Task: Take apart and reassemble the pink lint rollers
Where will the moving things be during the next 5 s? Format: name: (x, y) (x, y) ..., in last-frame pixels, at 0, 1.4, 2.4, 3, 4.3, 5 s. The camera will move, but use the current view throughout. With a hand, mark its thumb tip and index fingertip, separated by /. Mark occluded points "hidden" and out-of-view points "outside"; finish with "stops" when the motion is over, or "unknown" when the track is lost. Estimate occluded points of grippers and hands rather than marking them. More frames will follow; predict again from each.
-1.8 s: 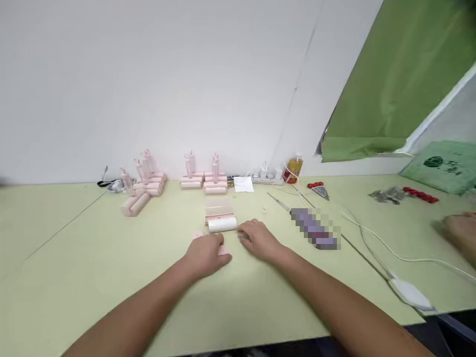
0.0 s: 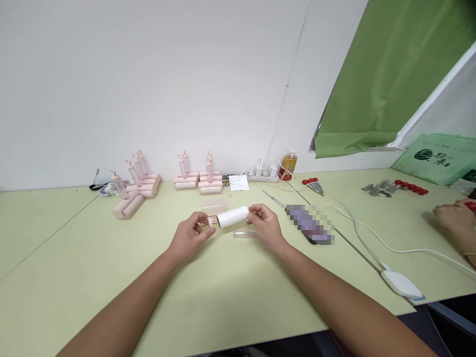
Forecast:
white adhesive roll: (233, 216) (229, 223) (237, 212) (238, 214) (237, 225) (230, 235)
pink roll end plug: (212, 221) (213, 226) (223, 209) (223, 213) hidden hidden
left hand: (213, 228)/(209, 222) (216, 233)/(214, 224) (216, 230)/(199, 202) (217, 235)/(211, 207) (199, 234)/(194, 226) (215, 232)/(213, 225)
right hand: (248, 213)/(249, 211) (243, 222)/(241, 216) (250, 212)/(251, 209) (251, 213)/(252, 210) (233, 237)/(231, 224) (232, 250)/(225, 233)

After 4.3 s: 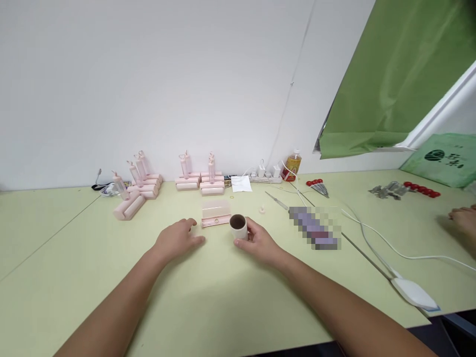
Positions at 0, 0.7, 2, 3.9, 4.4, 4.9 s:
white adhesive roll: (239, 227) (232, 238) (234, 234) (235, 240) stops
pink roller frame: (216, 221) (216, 221) (216, 221) (218, 241) (213, 234) (214, 231)
pink roll end plug: hidden (214, 229) (222, 221) (226, 226) stops
left hand: (200, 235)/(195, 227) (216, 235)/(214, 227) (212, 242)/(224, 223) (217, 250)/(222, 236) (211, 244)/(218, 228) (213, 224)/(214, 218)
right hand: (234, 240)/(232, 226) (234, 253)/(226, 236) (231, 249)/(226, 226) (233, 255)/(227, 220) (232, 253)/(229, 216) (233, 235)/(229, 219)

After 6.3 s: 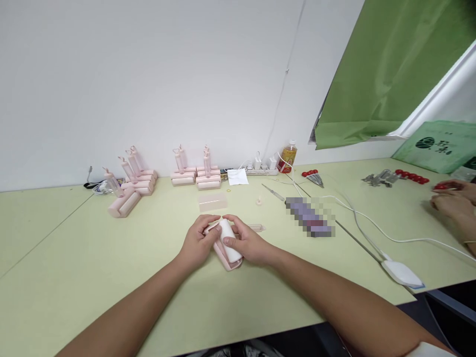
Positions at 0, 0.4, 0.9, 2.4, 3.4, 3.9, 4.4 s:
white adhesive roll: (230, 241) (230, 241) (230, 239) (227, 240) (215, 231) (202, 221) (205, 224)
pink roller frame: (221, 253) (226, 257) (228, 256) (230, 259) (225, 232) (213, 222) (216, 225)
clear handle tube: (255, 228) (255, 228) (255, 228) (255, 228) (244, 226) (240, 226) (237, 219)
left hand: (220, 227)/(222, 219) (221, 228)/(225, 228) (220, 225)/(222, 232) (229, 243)/(223, 235) (225, 238)/(221, 223) (213, 224)/(214, 221) (216, 226)/(214, 221)
right hand: (223, 237)/(222, 218) (226, 248)/(221, 222) (227, 253)/(218, 227) (227, 255)/(218, 225) (234, 230)/(233, 210) (244, 230)/(236, 218) (242, 218)/(243, 210)

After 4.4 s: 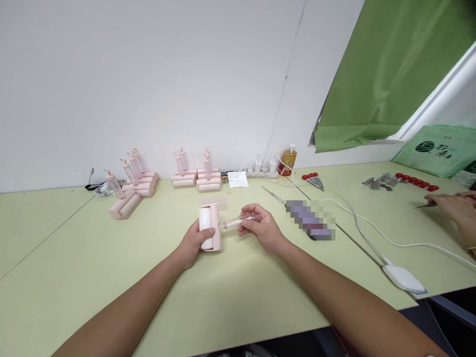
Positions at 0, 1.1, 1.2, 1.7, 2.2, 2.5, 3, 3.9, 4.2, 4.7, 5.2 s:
white adhesive roll: (205, 226) (205, 228) (205, 228) (201, 226) (196, 222) (196, 223) (200, 228) (201, 229) (201, 229) (203, 232) (205, 233)
pink roller frame: (216, 227) (214, 231) (216, 232) (212, 227) (207, 223) (207, 223) (212, 229) (212, 230) (212, 231) stops
clear handle tube: (237, 222) (232, 232) (233, 232) (232, 226) (228, 218) (227, 221) (231, 226) (231, 229) (231, 230) (233, 230) (235, 228)
pink loop cap: (259, 204) (259, 204) (259, 204) (255, 207) (251, 211) (248, 218) (249, 224) (251, 227) (251, 229) (253, 228) (254, 226)
left hand: (216, 229)/(214, 224) (215, 233)/(211, 224) (216, 234)/(212, 224) (215, 230)/(213, 221) (209, 224)/(207, 217) (210, 224)/(207, 218) (213, 230)/(215, 224) (213, 233)/(218, 224) (213, 234)/(218, 226) stops
right hand: (242, 221)/(243, 212) (232, 236)/(224, 228) (231, 237)/(225, 228) (255, 203)/(255, 191) (247, 210)/(246, 206) (243, 221)/(243, 214) (247, 213)/(242, 217) (247, 215)/(244, 215) (248, 217)/(243, 215) (249, 217)/(245, 214) (251, 214)/(249, 212)

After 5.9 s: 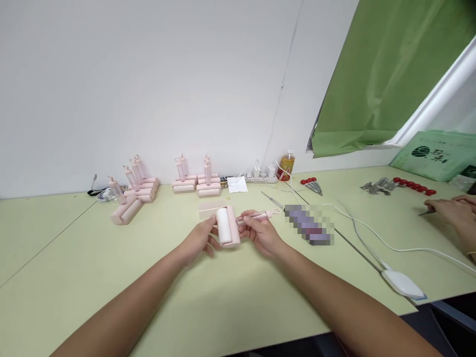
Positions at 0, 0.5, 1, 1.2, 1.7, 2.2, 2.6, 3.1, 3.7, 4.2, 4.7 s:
white adhesive roll: (223, 226) (232, 213) (223, 222) (222, 225) hidden hidden hidden hidden hidden hidden hidden
pink roller frame: (233, 226) (241, 213) (233, 221) (231, 224) (227, 228) (227, 221) (205, 215) (142, 206) (144, 208) stops
clear handle tube: (251, 218) (260, 212) (251, 219) (249, 220) (246, 224) (245, 220) (206, 195) (131, 183) (130, 192) stops
pink loop cap: (271, 213) (281, 209) (273, 217) (270, 218) (268, 223) (266, 218) (190, 192) (126, 169) (124, 180) stops
translucent pink roller cover: (210, 208) (212, 206) (211, 224) (210, 226) (216, 229) (217, 221) (197, 213) (132, 206) (135, 209) stops
left hand: (218, 215)/(224, 226) (214, 215)/(207, 203) (213, 227)/(211, 220) (215, 229)/(213, 220) (221, 235)/(218, 225) (223, 248)/(220, 216) (196, 222)/(192, 209) (141, 211)/(126, 206) (147, 211)/(125, 212) (196, 184)/(190, 178) (212, 168)/(208, 166)
right hand: (244, 217)/(243, 216) (253, 210)/(254, 208) (245, 221)/(246, 216) (244, 223)/(244, 217) (237, 229)/(238, 222) (243, 216)/(240, 215) (233, 235)/(227, 224) (231, 233)/(229, 231) (229, 235)/(227, 233) (226, 238)/(225, 235) (223, 241)/(223, 237)

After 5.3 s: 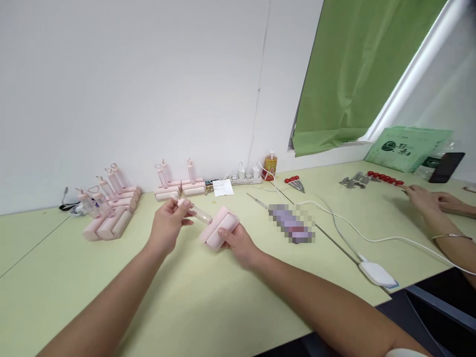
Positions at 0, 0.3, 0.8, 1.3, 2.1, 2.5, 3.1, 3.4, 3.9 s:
pink lint roller with cover: (219, 228) (216, 236) (216, 234) (216, 235) (216, 235) stops
left hand: (190, 199)/(190, 204) (210, 237)/(211, 234) (209, 236)/(210, 234) (209, 236)/(212, 238) (209, 236)/(212, 237) (209, 236)/(213, 237) (210, 238)/(212, 236) (210, 237)/(210, 240) (206, 234)/(211, 233)
right hand: (217, 229)/(215, 221) (213, 240)/(211, 231) (214, 239)/(216, 225) stops

